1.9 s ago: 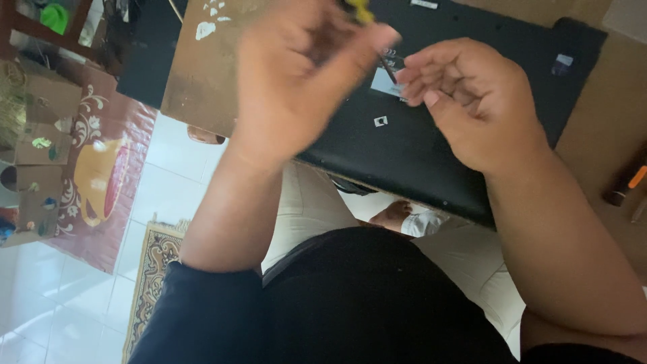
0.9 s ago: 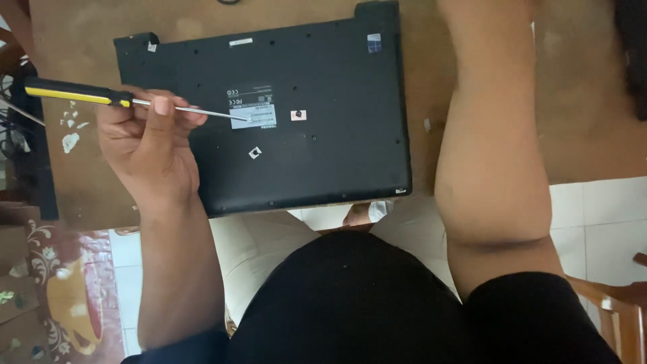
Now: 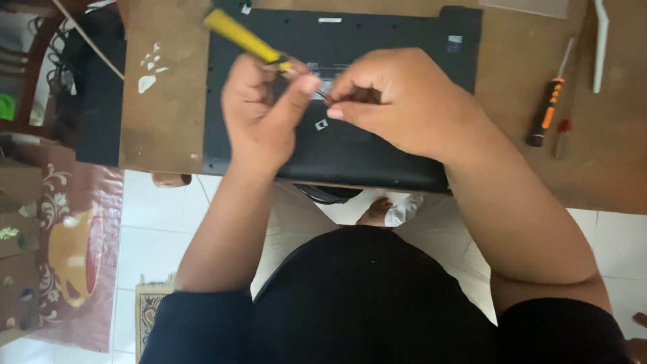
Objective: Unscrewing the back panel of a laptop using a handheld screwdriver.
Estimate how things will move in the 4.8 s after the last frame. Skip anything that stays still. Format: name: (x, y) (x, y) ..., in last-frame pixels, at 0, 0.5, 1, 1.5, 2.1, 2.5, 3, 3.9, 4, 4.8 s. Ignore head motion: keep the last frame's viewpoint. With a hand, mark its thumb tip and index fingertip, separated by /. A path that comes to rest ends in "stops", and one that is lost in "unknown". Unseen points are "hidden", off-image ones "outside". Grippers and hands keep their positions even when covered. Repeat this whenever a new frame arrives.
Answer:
yellow and black screwdriver: (280, 63) (444, 24) (477, 69) (445, 107) (438, 115) (445, 106) (441, 120) (431, 113) (425, 113) (411, 110)
left hand: (314, 76)/(296, 74) (337, 145)/(318, 79) (340, 165)/(318, 77) (345, 159)/(318, 78) (347, 149)/(317, 76) (345, 152)/(317, 75) (346, 154)/(316, 77) (331, 123)/(318, 76) (318, 110)/(318, 76) (320, 109)/(321, 62)
right hand: (332, 113)/(332, 103) (401, 61)/(404, 59) (412, 94)/(421, 89) (398, 114)/(396, 113) (396, 115)/(392, 117) (398, 111)/(395, 113) (396, 117)/(391, 120) (391, 110)/(387, 117) (389, 113)/(385, 117) (385, 114)/(384, 116)

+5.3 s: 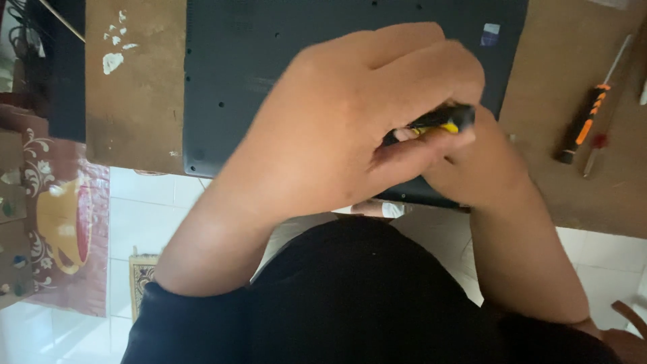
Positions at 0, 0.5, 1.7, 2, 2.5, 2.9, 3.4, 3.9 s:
yellow and black screwdriver: (430, 123) (429, 128) (441, 112) (441, 115) (433, 114) (463, 114) outside outside
left hand: (466, 119)/(459, 116) (512, 166)/(417, 115) (440, 130)/(448, 113) (436, 124)/(423, 117) (415, 129)/(410, 129) (417, 119)/(413, 134) (405, 57)/(417, 46) (379, 61)/(387, 57)
right hand: (423, 135)/(422, 149) (541, 142)/(543, 99) (478, 91)/(464, 67) (448, 91)/(529, 55) (466, 92)/(479, 83) (526, 90)/(577, 62) (435, 121)/(462, 87) outside

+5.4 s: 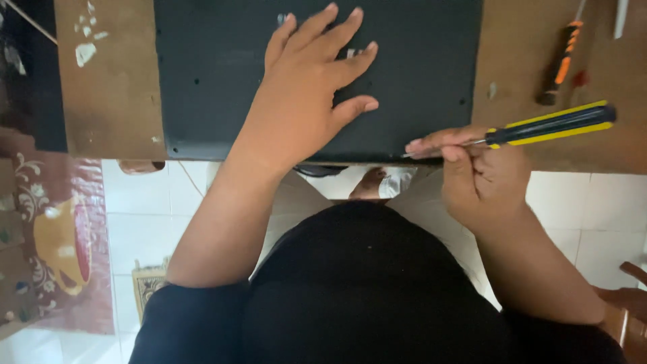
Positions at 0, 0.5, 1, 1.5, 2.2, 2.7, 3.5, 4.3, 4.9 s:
yellow and black screwdriver: (499, 136) (469, 139) (461, 174) (441, 157) (429, 148) (426, 128) (465, 113) (643, 75) (575, 96)
left hand: (370, 104)/(376, 51) (374, 101)/(375, 52) (446, 182)/(488, 172) (476, 165)/(456, 146) (474, 197)/(437, 167) (450, 151)/(425, 141) (427, 143)/(436, 72) outside/(503, 3) unknown
right hand: (450, 147)/(445, 142) (427, 143)/(424, 144) (414, 169)/(410, 156) (434, 167)/(429, 150) (422, 145)/(418, 157) (420, 150)/(406, 139) (422, 142)/(413, 137) (542, 67)/(535, 78) (498, 91)/(490, 89)

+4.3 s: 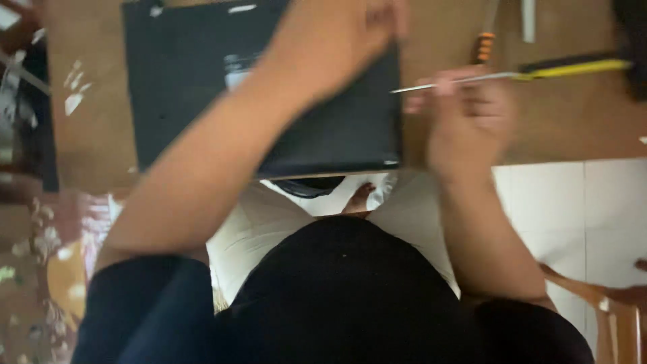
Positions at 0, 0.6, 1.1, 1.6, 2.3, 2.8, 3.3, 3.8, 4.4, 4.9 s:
yellow and black screwdriver: (522, 73) (479, 96) (461, 99) (307, 128) (301, 162) (298, 145) (304, 144) (337, 135) (308, 128) (320, 82)
tiny black screw: hidden hidden hidden (266, 171) hidden hidden hidden hidden hidden (268, 148)
right hand: (442, 76)/(442, 85) (412, 99)/(408, 98) (392, 114)/(395, 113) (279, 156)/(276, 158) (272, 169)/(269, 165) (369, 122)/(290, 147) (359, 133)/(332, 130) (386, 145)/(354, 171) (303, 153)/(295, 147) (277, 116)/(284, 121)

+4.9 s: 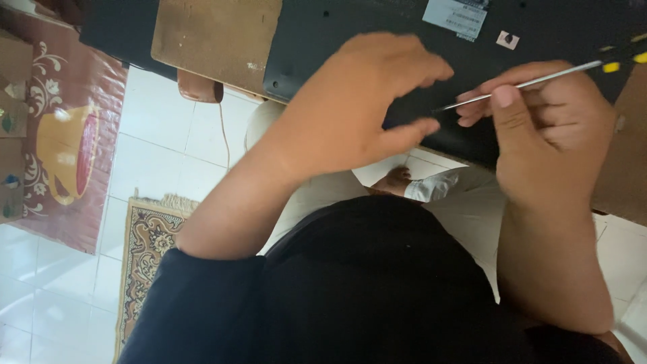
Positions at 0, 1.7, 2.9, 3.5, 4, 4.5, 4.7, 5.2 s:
yellow and black screwdriver: (609, 63) outside (440, 81) (424, 111) (415, 110) (406, 98) (406, 100) (392, 97)
left hand: (434, 124)/(447, 82) (483, 7)/outside (343, 64)/(355, 21) (344, 66)/(354, 19) (326, 51)/(386, 2) (401, 92)/(407, 90) (427, 98)/(391, 98) (420, 114)/(399, 87)
right hand: (497, 79)/(489, 87) (605, 118)/(590, 111) (381, 101)/(378, 101) (374, 114)/(370, 111) (370, 118)/(368, 103) (412, 119)/(428, 133) (417, 120)/(420, 107) (425, 125)/(410, 68)

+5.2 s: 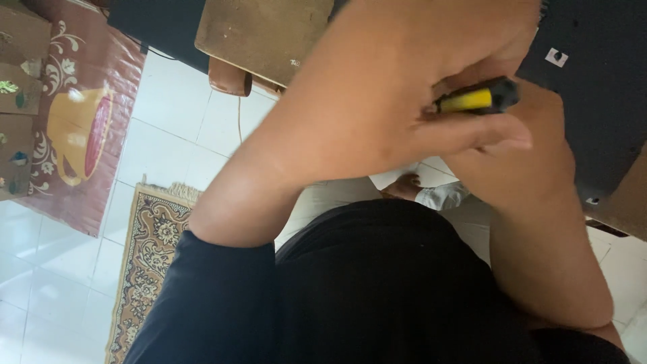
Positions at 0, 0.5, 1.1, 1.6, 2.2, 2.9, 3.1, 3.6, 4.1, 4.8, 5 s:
yellow and black screwdriver: (453, 103) (464, 95) (535, 64) (486, 91) (488, 89) (478, 91) (469, 99) (456, 107) (449, 97) (602, 56) outside
tiny black screw: hidden hidden (398, 118) (398, 118) (398, 118) (398, 118) hidden hidden hidden (424, 99) (446, 95)
left hand: (510, 124)/(484, 95) (519, 126)/(478, 107) (394, 98)/(415, 85) (387, 134)/(406, 86) (387, 133)/(406, 85) (388, 131)/(407, 85) (394, 127)/(430, 63) (442, 112)/(455, 106) (452, 114)/(424, 116) (428, 119)/(439, 74) (459, 116)/(473, 86)
right hand: (472, 133)/(465, 75) (435, 119)/(439, 96) (438, 95)/(432, 99) (422, 110)/(432, 132) (427, 106)/(423, 121) (421, 111)/(424, 122) (424, 113)/(414, 113) (421, 122)/(416, 109) (417, 115)/(416, 114) (476, 78)/(473, 76) (512, 80)/(506, 77)

